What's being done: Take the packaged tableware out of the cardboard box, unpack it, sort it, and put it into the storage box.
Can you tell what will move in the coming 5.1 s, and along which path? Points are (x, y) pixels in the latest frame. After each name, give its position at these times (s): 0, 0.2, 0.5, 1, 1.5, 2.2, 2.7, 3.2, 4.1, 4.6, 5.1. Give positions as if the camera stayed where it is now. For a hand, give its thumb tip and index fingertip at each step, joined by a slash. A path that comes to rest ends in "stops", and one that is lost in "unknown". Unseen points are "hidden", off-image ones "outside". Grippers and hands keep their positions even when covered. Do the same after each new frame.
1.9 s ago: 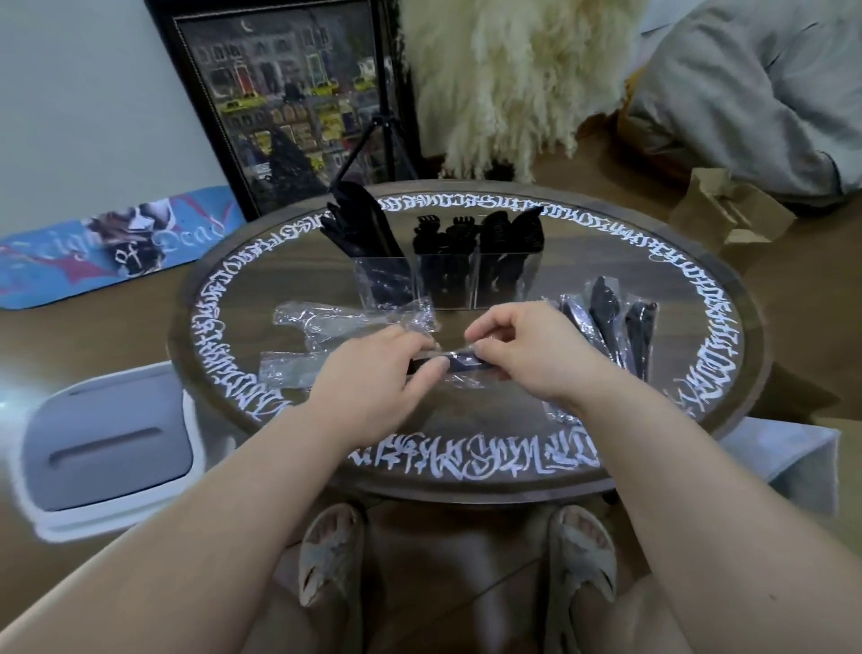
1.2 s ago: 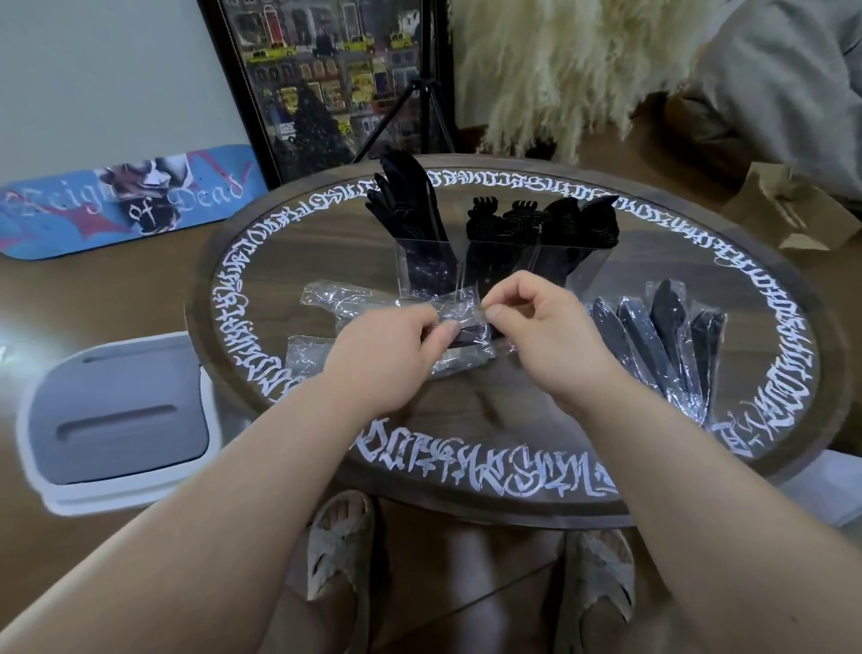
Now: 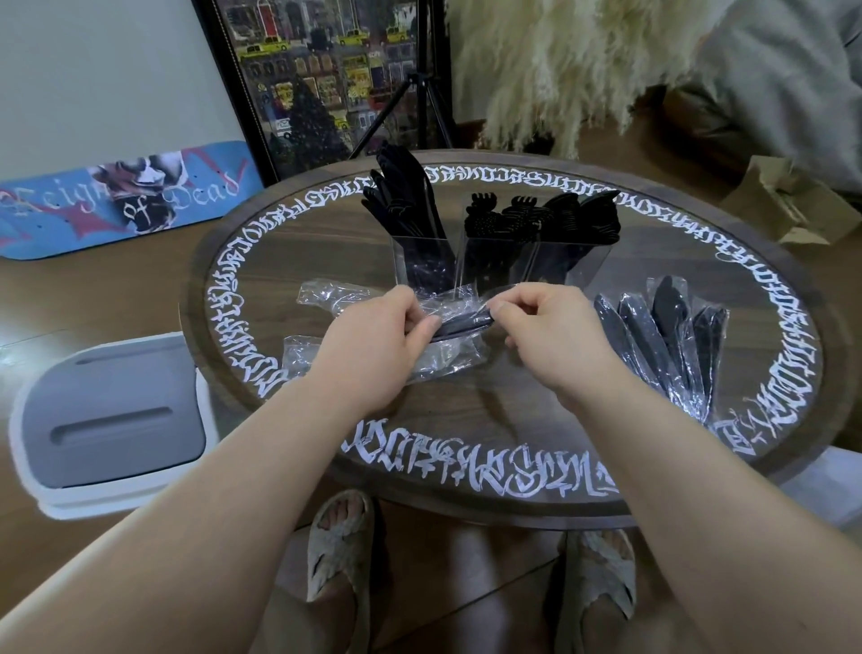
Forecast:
black plastic knife: (442, 329) (448, 334) (451, 310) (452, 311) (491, 323) (513, 303) (522, 331) (522, 336) (424, 157) (446, 209) hidden
black plastic fork: hidden hidden hidden hidden hidden hidden (539, 351) (542, 345) (558, 312) (551, 306) (534, 301)
black plastic spoon: hidden hidden hidden hidden hidden hidden (546, 340) (552, 347) (571, 302) (567, 300) (549, 295)
clear plastic wrapper: (451, 324) (453, 326) (443, 303) (424, 304) (377, 309) (429, 317) (429, 317) (429, 317) (429, 317) (429, 317) hidden
left hand: (437, 309)/(419, 319) (446, 317)/(430, 308) (385, 288)/(382, 275) (353, 293)/(368, 278) (429, 347)/(437, 320) (489, 270)/(480, 288) (517, 301)/(518, 299) (514, 298)/(521, 264) (412, 101)/(410, 79) (443, 193)/(442, 182) (535, 238)/(543, 219)
right hand: (500, 301)/(486, 318) (487, 309)/(474, 320) (517, 292)/(506, 298) (526, 304)/(516, 300) (554, 306)/(538, 305) (584, 344)/(578, 336) (546, 304)/(525, 283) (541, 307)/(522, 302) (570, 253)/(561, 253) (566, 246)/(565, 234) (545, 247)/(556, 235)

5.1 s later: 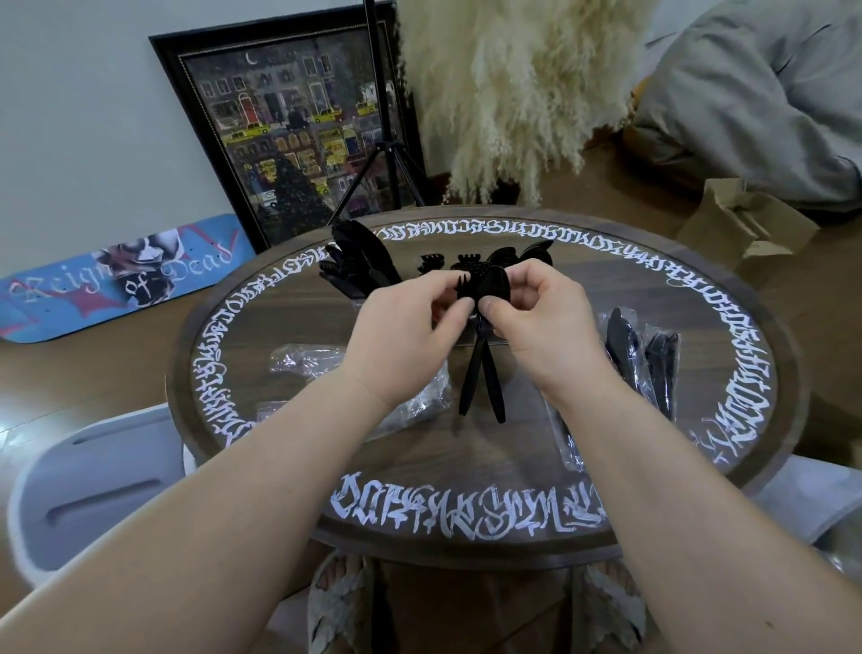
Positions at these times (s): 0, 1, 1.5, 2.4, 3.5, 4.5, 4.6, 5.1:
black plastic fork: (474, 351) (452, 242) hidden hidden hidden hidden hidden hidden
black plastic spoon: (488, 344) (514, 324) (517, 312) (500, 197) hidden hidden hidden hidden
black plastic knife: (625, 351) (625, 351) (625, 351) (625, 351) (625, 351) (625, 351) (625, 351) (620, 311)
left hand: (467, 296)/(474, 278) (439, 188)/(446, 179) (470, 250)/(463, 236) (484, 149)/(495, 139) (604, 393)/(597, 352) (605, 439)/(597, 372) (605, 440)/(599, 373) (607, 422)/(599, 347)
right hand: (480, 301)/(484, 292) (534, 280)/(540, 278) (539, 276)/(538, 270) (523, 308)/(545, 258) (618, 350)/(629, 301) (661, 376)/(668, 392) (645, 395)/(661, 409) (664, 341)/(658, 336)

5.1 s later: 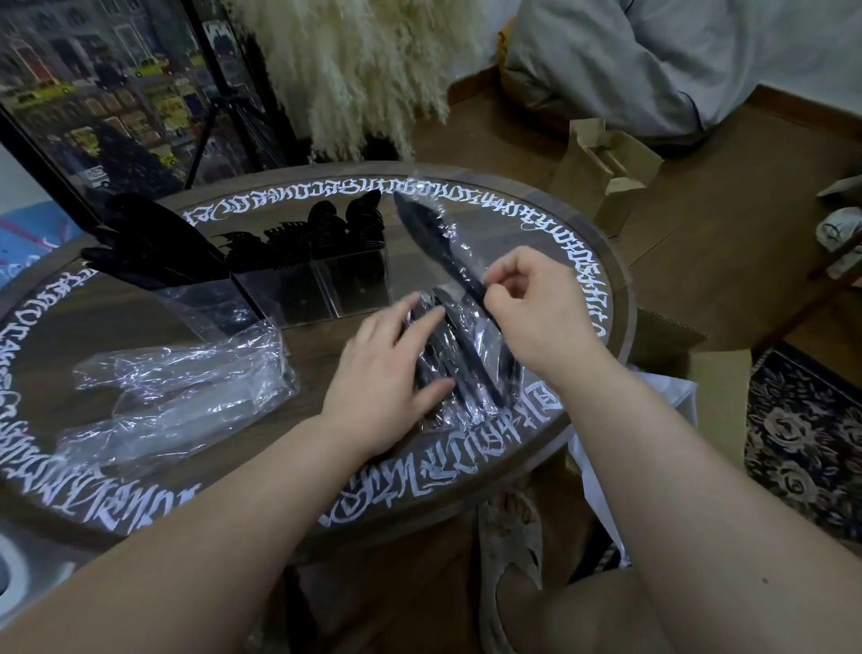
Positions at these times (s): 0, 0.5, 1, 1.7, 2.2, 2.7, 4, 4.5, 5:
black plastic knife: (455, 263) (381, 365) (286, 393) (247, 370) (252, 359) (242, 350) (256, 368) (261, 334) (267, 340)
clear plastic wrapper: (455, 259) (379, 360) (293, 388) (248, 363) (260, 354) (254, 346) (250, 363) (246, 335) (229, 345)
left hand: (453, 379)/(439, 303) (368, 356)/(355, 358) (259, 367)/(233, 419) (230, 367)/(208, 401) (228, 356)/(201, 395) (223, 350)/(194, 394) (233, 359)/(217, 381) (152, 343)/(170, 326) (145, 347)/(167, 332)
right hand: (491, 289)/(481, 285) (381, 348)/(372, 353) (299, 352)/(287, 362) (259, 316)/(269, 341) (319, 324)/(303, 324) (297, 337)/(289, 356) (276, 340)/(261, 355) (316, 307)/(297, 317) (313, 318)/(303, 326)

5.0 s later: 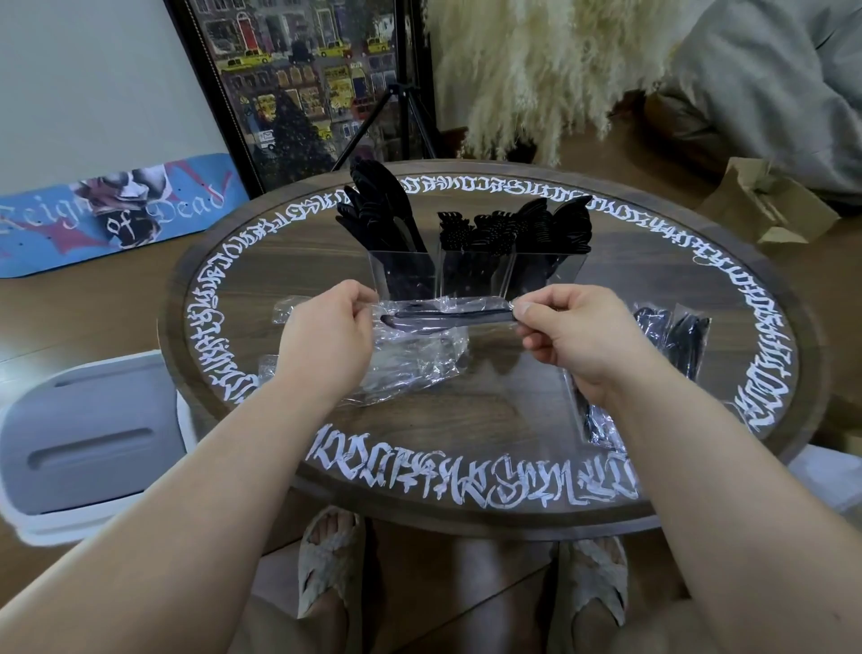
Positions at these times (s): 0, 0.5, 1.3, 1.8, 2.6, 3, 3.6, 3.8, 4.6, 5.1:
black plastic knife: (455, 318) (485, 326) (527, 306) (502, 323) (482, 334) (489, 344) (366, 217) (359, 177) (421, 220) hidden
black plastic fork: hidden hidden hidden hidden hidden hidden hidden hidden (520, 319) (459, 186)
black plastic spoon: hidden hidden hidden hidden (484, 309) (494, 294) (534, 299) (526, 300) (534, 307) (541, 298)
left hand: (359, 300)/(372, 290) (413, 328)/(417, 296) (467, 302)/(452, 330) (479, 291)/(456, 294) (477, 299)/(467, 302) (477, 300)/(472, 298) (343, 179)/(348, 165) (318, 126)/(324, 113) (442, 233)/(424, 178) (426, 148)/(428, 161)
right hand: (514, 307)/(511, 313) (529, 315)/(525, 319) (587, 302)/(582, 308) (551, 350)/(554, 340) (494, 318)/(482, 325) (503, 295)/(493, 300) (535, 267)/(515, 260) (523, 270)/(502, 261) (523, 267)/(512, 251) (539, 254)/(529, 249)

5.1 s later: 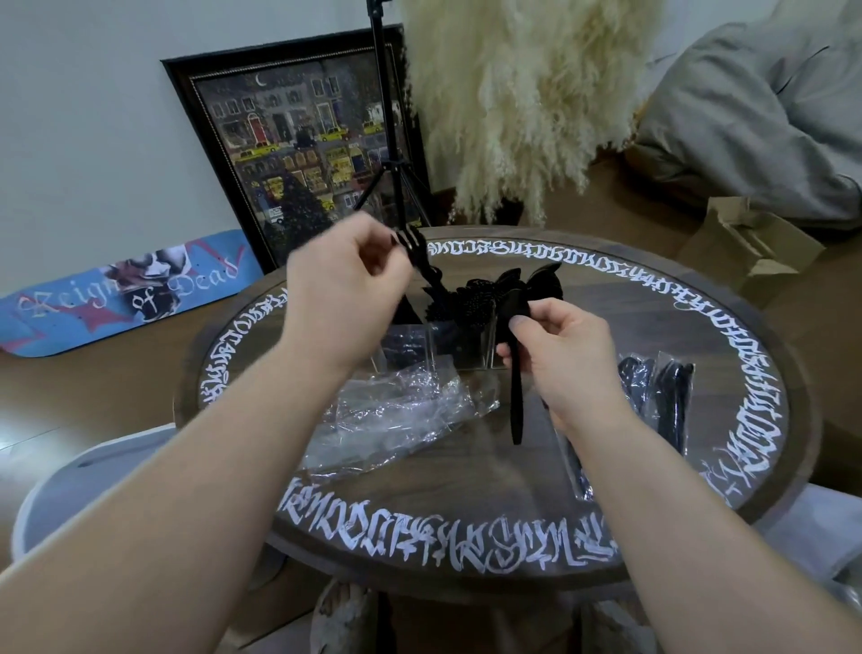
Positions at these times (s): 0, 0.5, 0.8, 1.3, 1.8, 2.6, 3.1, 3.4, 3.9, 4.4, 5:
black plastic fork: (431, 274) (439, 281) (436, 279) hidden hidden hidden (457, 292) stops
black plastic spoon: (516, 364) (511, 360) (542, 314) (584, 210) (546, 257) hidden hidden hidden hidden hidden hidden
wrapped black cutlery set: (672, 402) (672, 402) (672, 402) (672, 402) (672, 402) (672, 402) (672, 402) (691, 418) (698, 390) (622, 410) (464, 450)
left hand: (398, 248)/(400, 258) (424, 240)/(428, 240) (438, 268)/(427, 259) (464, 271)/(467, 252) (505, 293)/(481, 249) (536, 306)/(524, 261) (596, 465)/(582, 398) (618, 496)/(605, 409) (617, 492)/(605, 410) (574, 422)/(556, 362) (444, 426)/(428, 421)
right hand: (512, 322)/(500, 322) (532, 310)/(527, 315) (591, 263)/(593, 248) (637, 177)/(634, 172) (574, 232)/(567, 231) (601, 293)/(586, 255) (675, 406)/(667, 400) (678, 416)/(695, 441) (680, 416)/(694, 429) (641, 426)/(615, 413) (491, 432)/(491, 399)

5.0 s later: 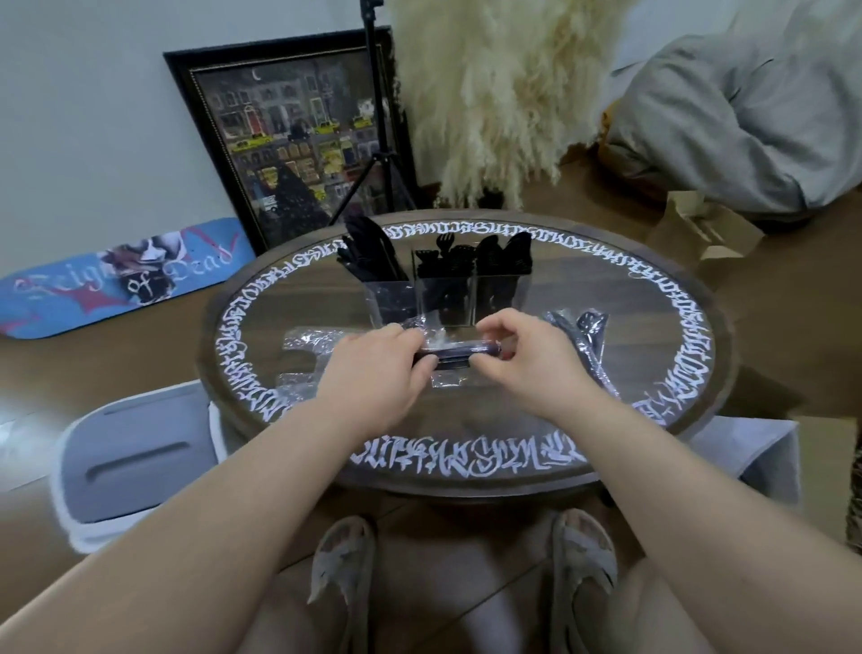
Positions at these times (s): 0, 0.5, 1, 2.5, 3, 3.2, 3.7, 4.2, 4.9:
wrapped black cutlery set: (451, 355) (440, 383) (448, 372) (408, 381) (371, 372) (355, 373) (334, 373) (328, 369) (325, 369)
left hand: (434, 350)/(421, 351) (425, 378)/(414, 378) (454, 371)/(438, 345) (397, 386)/(396, 381) (356, 372)/(359, 371) (342, 372)/(344, 372) (325, 373)/(326, 373) (317, 374)/(316, 374) (327, 376)/(318, 373)
right hand: (472, 355)/(472, 331) (459, 359)/(460, 376) (481, 366)/(472, 352) (435, 379)/(435, 379) (394, 366)/(390, 370) (378, 367)/(377, 368) (364, 363)/(365, 362) (375, 339)/(383, 339) (385, 342)/(373, 349)

